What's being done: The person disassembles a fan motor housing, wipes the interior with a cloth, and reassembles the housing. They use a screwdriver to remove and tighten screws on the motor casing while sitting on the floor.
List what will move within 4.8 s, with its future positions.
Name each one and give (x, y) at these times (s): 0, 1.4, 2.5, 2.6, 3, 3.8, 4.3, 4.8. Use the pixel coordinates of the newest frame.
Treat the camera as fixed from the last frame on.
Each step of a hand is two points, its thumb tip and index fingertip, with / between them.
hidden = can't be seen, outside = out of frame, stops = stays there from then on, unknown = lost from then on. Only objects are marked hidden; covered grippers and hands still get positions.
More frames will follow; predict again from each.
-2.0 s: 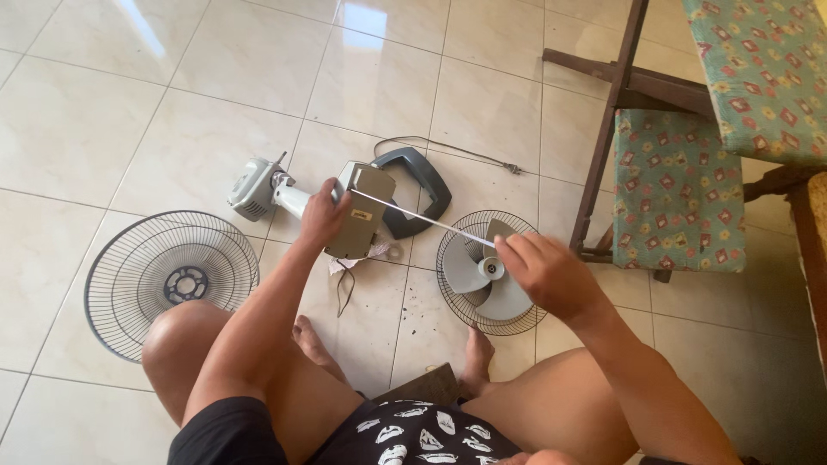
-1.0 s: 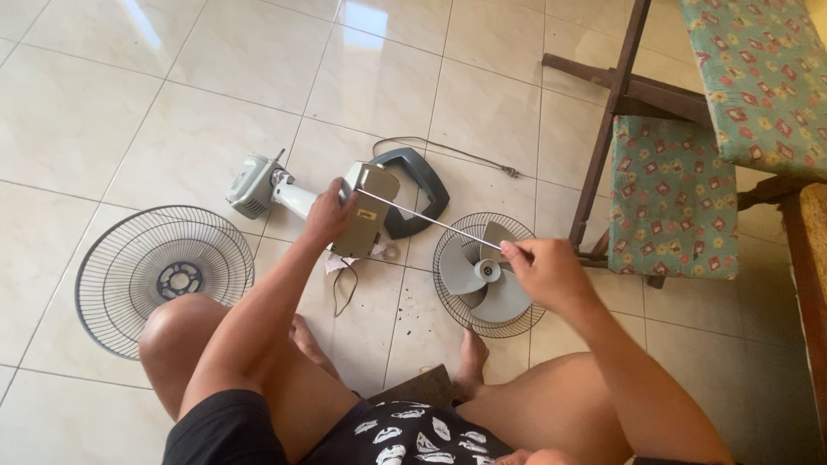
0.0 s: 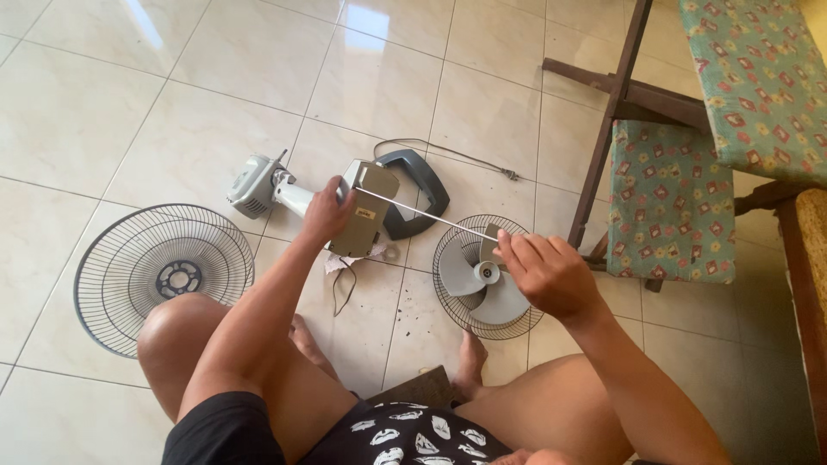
grey fan body with motor and base housing: (357, 209) (361, 213) (361, 218) (362, 219) (361, 223) (364, 209) (358, 199) (354, 191)
long screwdriver with orange handle: (457, 227) (461, 230) (455, 243) (456, 246) (459, 238) (452, 227) (459, 213) (432, 195)
right hand: (501, 251)/(505, 233) (525, 248)/(509, 234) (496, 265)/(497, 267) (496, 266)/(497, 265) (507, 258)/(499, 245) (499, 248)/(501, 248) (511, 251)/(509, 258) (460, 237)/(461, 241)

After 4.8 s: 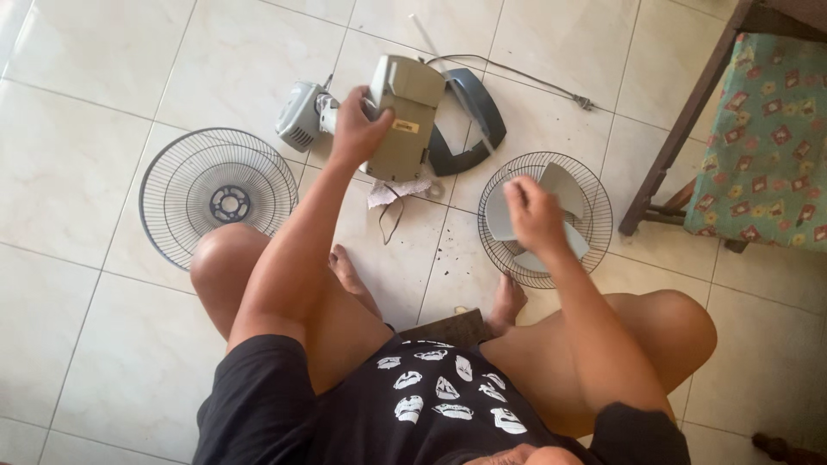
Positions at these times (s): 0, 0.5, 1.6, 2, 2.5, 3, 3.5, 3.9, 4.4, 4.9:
grey fan body with motor and base housing: (393, 121) (387, 132) (389, 133) (388, 133) (388, 133) (389, 131) (389, 137) (389, 146) stops
long screwdriver with orange handle: (481, 132) (533, 185) (530, 188) (528, 187) (527, 187) (528, 187) (550, 177) (555, 180) (554, 182) (551, 193)
left hand: (392, 110)/(374, 93) (394, 122)/(370, 106) (397, 121)/(375, 116) (396, 122)/(374, 115) (396, 122)/(373, 117) (396, 122)/(375, 117) (402, 134)/(375, 120) (406, 147)/(379, 125) stops
right hand: (508, 184)/(508, 188) (588, 222)/(590, 221) (578, 225)/(581, 225) (576, 224)/(577, 223) (577, 223)/(578, 221) (574, 226)/(576, 220) (610, 199)/(625, 191) (630, 200)/(649, 197) (629, 210)/(656, 214) (618, 227)/(651, 218)

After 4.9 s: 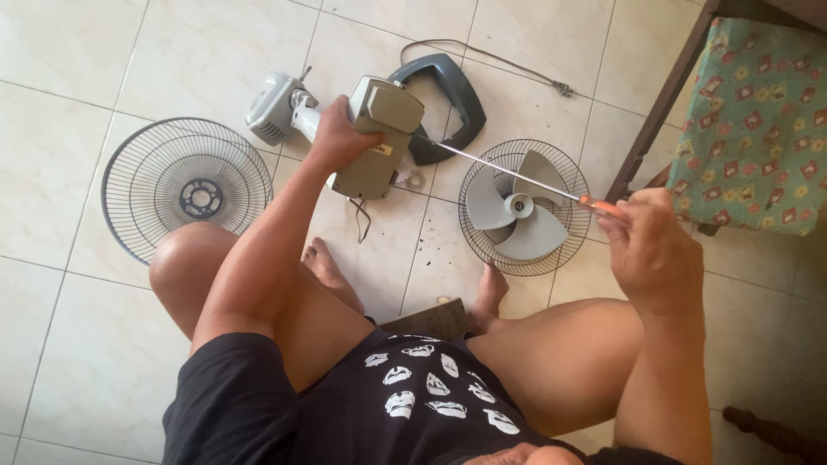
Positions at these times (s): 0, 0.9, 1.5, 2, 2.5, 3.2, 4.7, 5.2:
right hand: (599, 215)/(632, 206) (592, 204)/(604, 189) (579, 219)/(588, 207) (573, 212)/(580, 209) (578, 208)/(591, 195) (572, 195)/(585, 189) (588, 197)/(596, 195) (566, 215)/(578, 196)

